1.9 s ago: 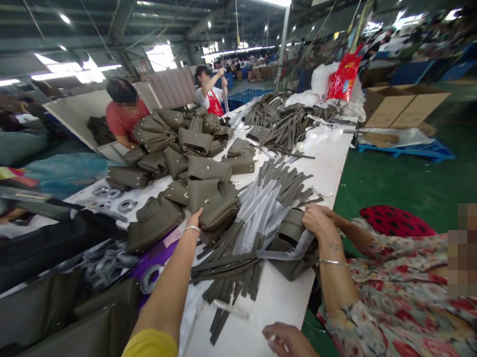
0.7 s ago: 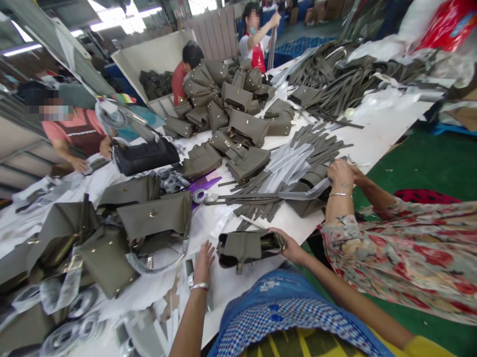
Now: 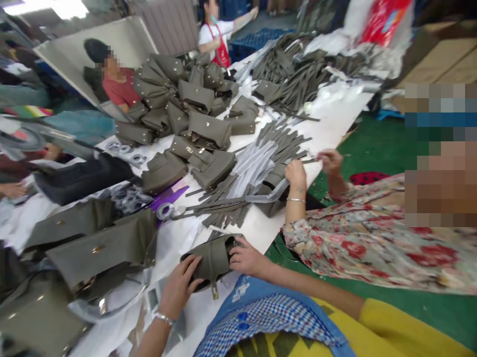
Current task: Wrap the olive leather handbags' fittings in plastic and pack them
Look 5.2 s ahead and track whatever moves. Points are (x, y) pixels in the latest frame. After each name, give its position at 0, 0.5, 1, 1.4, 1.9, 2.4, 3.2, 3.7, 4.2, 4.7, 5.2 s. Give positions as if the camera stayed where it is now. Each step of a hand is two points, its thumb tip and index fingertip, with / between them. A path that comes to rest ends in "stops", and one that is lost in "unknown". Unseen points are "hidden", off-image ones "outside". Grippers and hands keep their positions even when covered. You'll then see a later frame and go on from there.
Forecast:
olive leather handbag: (212, 260) (207, 265) (209, 278) (220, 268) (221, 266) (224, 255) (220, 254) (216, 266) stops
olive strap in clear plastic sleeve: hidden hidden hidden hidden hidden hidden (238, 174) (199, 227) (209, 241) (210, 242) (204, 262)
left hand: (201, 276)/(202, 258) (187, 282)/(197, 255) unknown
right hand: (232, 263)/(232, 268) (232, 262)/(237, 269) (236, 265)/(240, 272) (236, 272)/(239, 279) (232, 211)/(231, 205) (239, 167)/(241, 171) (219, 178)/(219, 180) (228, 210)/(223, 211) (227, 228)/(225, 227) (248, 221)/(237, 224) (251, 225)/(248, 225)

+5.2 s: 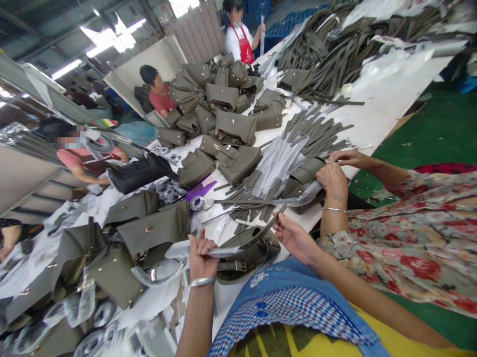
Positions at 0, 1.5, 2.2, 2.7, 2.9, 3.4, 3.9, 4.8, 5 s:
olive leather handbag: (244, 256) (244, 256) (244, 256) (244, 256) (249, 258) (246, 261) (241, 270) (239, 276) (238, 275)
olive strap in clear plastic sleeve: (233, 248) (234, 238) (245, 242) (235, 263) (231, 268) (223, 269) (214, 277) (217, 285) (215, 286)
left hand: (195, 236)/(203, 231) (184, 243)/(192, 231) (235, 254)/(232, 242) (254, 257)/(253, 263) (248, 248)/(248, 254) (248, 243)/(244, 252) (252, 253)/(245, 256) (257, 261)/(251, 263) (260, 274)/(259, 257)
right hand: (279, 216)/(275, 217) (280, 224)/(275, 226) (282, 228)/(277, 228) (268, 249)/(263, 242) (273, 243)/(268, 230) (260, 250)/(258, 241) (254, 260)/(256, 252) (256, 268)/(255, 257) (262, 269)/(259, 260)

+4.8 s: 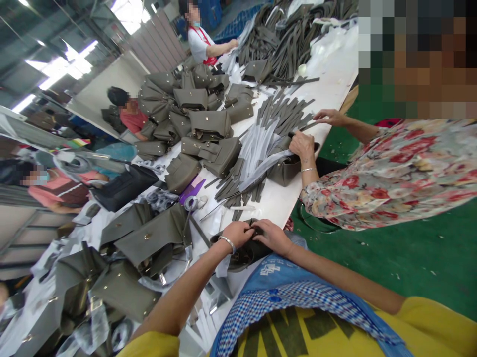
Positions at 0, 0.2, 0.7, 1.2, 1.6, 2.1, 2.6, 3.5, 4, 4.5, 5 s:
olive strap in clear plastic sleeve: (222, 262) (221, 263) (223, 258) (252, 238) (260, 239) (261, 238) (256, 239) (253, 242) stops
left hand: (254, 231)/(249, 235) (259, 242)/(255, 229) (259, 241)/(257, 232) (261, 241)/(260, 233) (258, 242)/(257, 234) (259, 243)/(257, 236) (259, 244)/(253, 236) (257, 244)/(256, 239) (256, 244)/(254, 241) stops
right hand: (255, 237)/(252, 229) (260, 238)/(256, 231) (260, 234)/(259, 235) (265, 234)/(264, 236) (284, 234)/(282, 236) (291, 233)/(288, 235) (265, 241)/(266, 238) (263, 243)/(261, 242) (263, 243)/(261, 241) (258, 242)/(261, 242) (248, 210)/(249, 211)

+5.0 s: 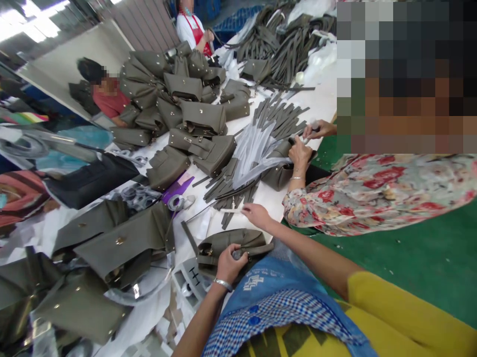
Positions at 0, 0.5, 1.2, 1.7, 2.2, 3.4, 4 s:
olive strap in clear plastic sleeve: (244, 252) (244, 246) (240, 250) (240, 252) (240, 250) (227, 243) (238, 242)
small white pen-shaped tool: (233, 210) (234, 194) (263, 242) (258, 248) (266, 226) (244, 217) (250, 224)
left hand: (247, 254)/(243, 251) (247, 251)/(243, 248) (246, 251)/(243, 248) (246, 252)/(244, 249) (245, 251)/(243, 243) (227, 259)/(222, 239) (236, 219)/(240, 231)
right hand: (241, 215)/(242, 216) (237, 205)/(237, 202) (255, 249)/(254, 251) (253, 252)/(254, 255) (255, 240)/(255, 243) (247, 223)/(234, 220) (253, 227)/(231, 212)

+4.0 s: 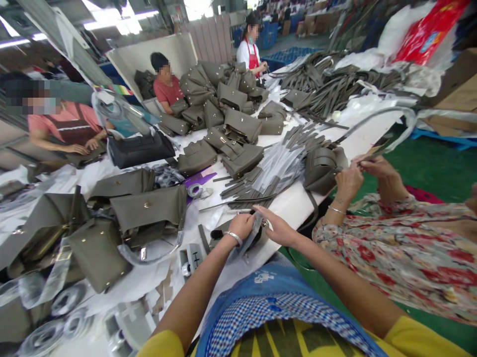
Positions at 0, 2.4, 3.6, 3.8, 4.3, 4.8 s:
olive leather handbag: (238, 234) (233, 253) (239, 239) stops
olive strap in clear plastic sleeve: (252, 236) hidden (286, 228) (286, 228) (286, 228) (280, 221)
left hand: (255, 216)/(255, 228) (227, 252)/(230, 249) (229, 241)/(228, 230) (230, 241)/(229, 230) (212, 231)/(213, 222) (231, 237)/(232, 227)
right hand: (268, 228)/(253, 208) (245, 249)/(232, 222) (232, 234)/(232, 236) (231, 231)/(230, 234) (239, 239)/(239, 246) (232, 223)/(230, 219)

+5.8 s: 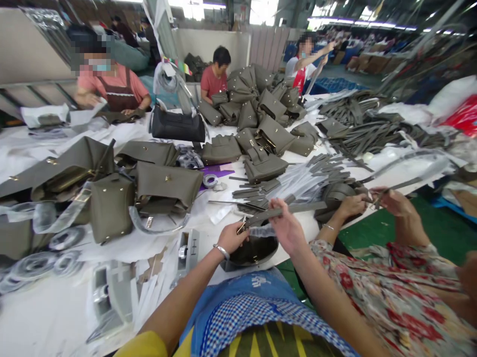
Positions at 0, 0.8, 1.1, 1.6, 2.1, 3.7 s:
olive strap in clear plastic sleeve: (267, 224) (261, 222) (262, 223) (264, 223) (265, 225) (228, 233)
left hand: (250, 231)/(250, 232) (248, 230)/(250, 221) (249, 230)/(251, 222) (250, 242)/(248, 220) (236, 236)/(237, 226) (201, 244)/(199, 250)
right hand: (287, 204)/(280, 199) (261, 219)/(257, 220) (263, 221)/(258, 220) (264, 218)/(260, 218) (284, 208)/(284, 219) (244, 238)/(245, 231)

